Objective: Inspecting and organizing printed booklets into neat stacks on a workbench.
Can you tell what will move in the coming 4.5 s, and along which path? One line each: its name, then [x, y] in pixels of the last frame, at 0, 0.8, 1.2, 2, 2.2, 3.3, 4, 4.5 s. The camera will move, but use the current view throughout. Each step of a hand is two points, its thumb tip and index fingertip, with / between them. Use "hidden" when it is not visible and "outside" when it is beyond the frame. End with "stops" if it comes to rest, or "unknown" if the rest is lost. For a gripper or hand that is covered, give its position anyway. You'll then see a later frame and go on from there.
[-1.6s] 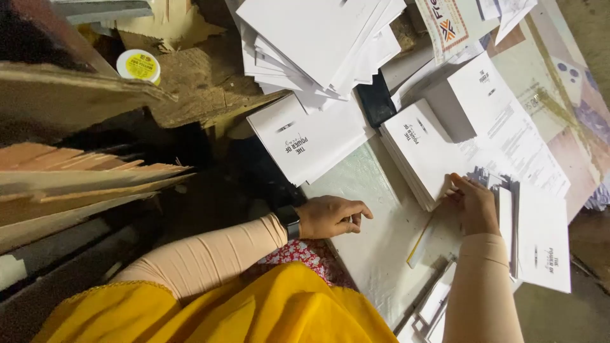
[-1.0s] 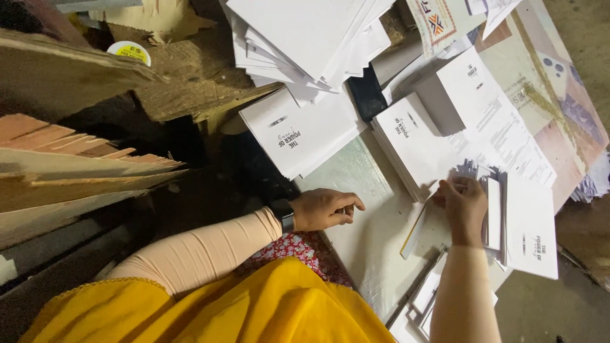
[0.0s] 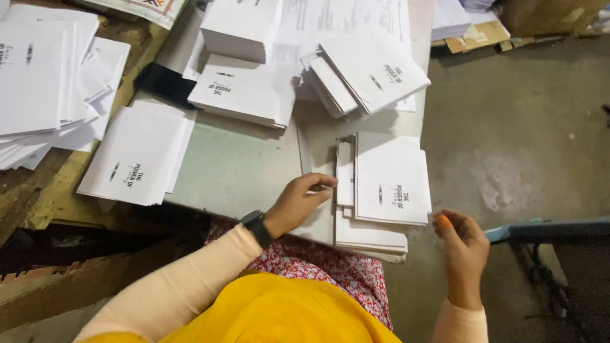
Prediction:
white printed booklet of folded sections: [391, 178] [389, 178] [368, 183] [256, 182] [260, 164] [261, 175] [261, 176] [259, 185]
left hand: [329, 192]/[336, 183] [357, 213]/[359, 176] [374, 205]/[371, 177] [240, 205]/[252, 172] [236, 203]/[246, 166] [219, 182]/[217, 178] [229, 184]/[222, 164] [204, 187]/[228, 182]
right hand: [441, 218]/[441, 214] [409, 185]/[425, 184] [374, 214]/[386, 207] [254, 212]/[255, 182] [238, 225]/[254, 167] [274, 196]/[272, 177] [270, 193]/[277, 169] [269, 199]/[275, 174]

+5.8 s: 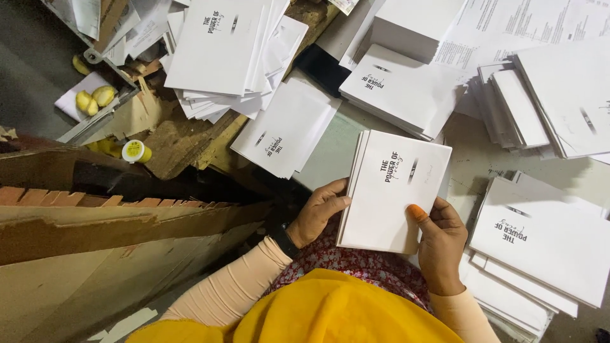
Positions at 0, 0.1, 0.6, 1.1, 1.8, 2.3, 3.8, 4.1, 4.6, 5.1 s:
left hand: [350, 198]/[366, 183] [354, 203]/[367, 183] [353, 197]/[361, 176] [354, 196]/[363, 183] [366, 204]/[372, 190] [363, 196]/[370, 184] [359, 204]/[364, 189] [370, 213]/[377, 188] stops
right hand: [414, 209]/[423, 195] [414, 208]/[423, 195] [413, 204]/[429, 195] [415, 205]/[429, 205] [379, 216]/[392, 188] [418, 204]/[419, 181] [423, 220]/[420, 192] [377, 231]/[388, 198] [371, 231]/[396, 191] [402, 223]/[401, 190]

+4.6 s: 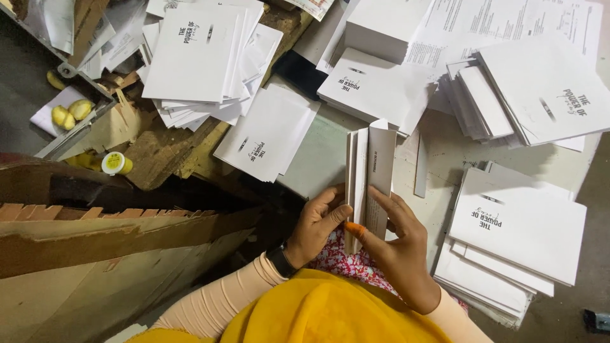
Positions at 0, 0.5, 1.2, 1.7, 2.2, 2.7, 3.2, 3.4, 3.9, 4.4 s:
white printed booklet of folded sections: [368, 186] [370, 187] [386, 185] [390, 184] [378, 191] [377, 189] [391, 184] [389, 183] [398, 179] [392, 178]
left hand: [350, 207]/[359, 188] [352, 210]/[359, 185] [329, 198]/[334, 183] [323, 197]/[326, 180] [349, 212]/[352, 187] [362, 213]/[368, 191] [321, 190]/[330, 176] [320, 189]/[329, 176] [314, 190]/[319, 171] [368, 211]/[377, 184]
right hand: [350, 228]/[371, 187] [380, 218]/[377, 187] [425, 214]/[434, 190] [445, 213]/[454, 191] [382, 224]/[386, 198] [367, 227]/[375, 197] [453, 220]/[463, 186] [456, 223]/[458, 193] [461, 224]/[458, 196] [378, 225]/[394, 196]

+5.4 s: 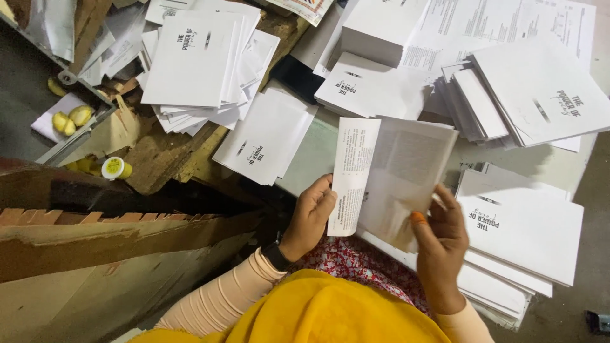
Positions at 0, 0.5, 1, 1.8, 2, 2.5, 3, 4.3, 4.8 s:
white printed booklet of folded sections: [386, 181] [381, 176] [362, 182] [381, 199] [379, 200] [336, 146] [384, 87] [375, 91] [375, 91]
left hand: [336, 191]/[350, 178] [308, 181]/[321, 167] [348, 200]/[348, 190] [350, 202]/[345, 193] [343, 197]/[343, 193] [315, 155]/[320, 148] [342, 161]/[332, 140] [447, 213]/[462, 206] [496, 240]/[519, 226]
right hand: [416, 216]/[435, 187] [441, 214]/[463, 185] [344, 252]/[345, 201] [368, 209]/[391, 202] [366, 205]/[384, 200] [360, 189]/[369, 173] [415, 101]/[422, 98] [560, 281]/[554, 266] [574, 311]/[555, 277]

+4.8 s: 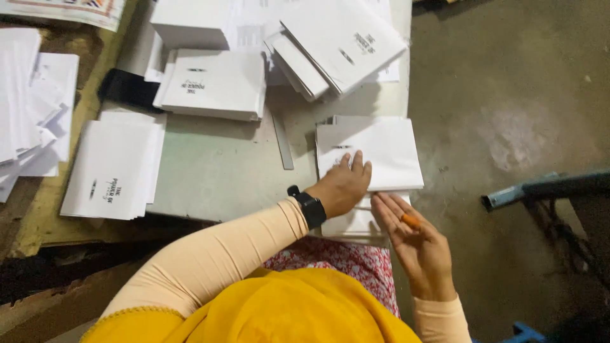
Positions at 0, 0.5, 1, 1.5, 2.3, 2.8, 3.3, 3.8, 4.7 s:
white printed booklet of folded sections: [370, 155] [353, 166] [257, 198] [236, 192] [236, 181] [244, 180] [235, 174] [237, 182] [215, 174]
folded page section with umbrella illustration: hidden hidden hidden hidden [119, 198] [84, 175] stops
left hand: [359, 182]/[372, 163] [339, 217]/[347, 189] [256, 221]/[257, 209] [218, 211]/[226, 200] [161, 199]/[151, 178] [206, 212]/[201, 193] [238, 223]/[231, 204] [211, 220]/[203, 216] [213, 222]/[200, 210]
right hand: [408, 217]/[393, 196] [350, 212]/[355, 207] [343, 187]/[288, 174] [252, 222]/[262, 191] [267, 204]/[274, 195] [267, 201]/[278, 191] [284, 184]/[274, 196] [277, 218]/[294, 186] [211, 201]/[204, 174]

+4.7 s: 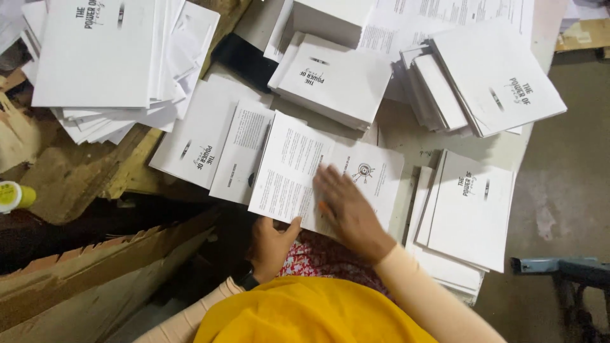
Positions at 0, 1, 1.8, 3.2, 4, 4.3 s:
white printed booklet of folded sections: [326, 176] [329, 194] [294, 203] [352, 216] stops
flat metal ruler: hidden hidden [394, 173] [443, 256] [433, 234] [414, 222]
left hand: [300, 220]/[288, 202] [295, 235]/[285, 212] [257, 230]/[246, 205] [275, 233]/[259, 206] [292, 247]/[285, 202] [298, 252]/[308, 235]
right hand: [317, 204]/[315, 173] [400, 224]/[421, 200] [383, 196]/[389, 183] [410, 255]/[419, 230] [394, 238]/[403, 224] [375, 232]/[384, 226]

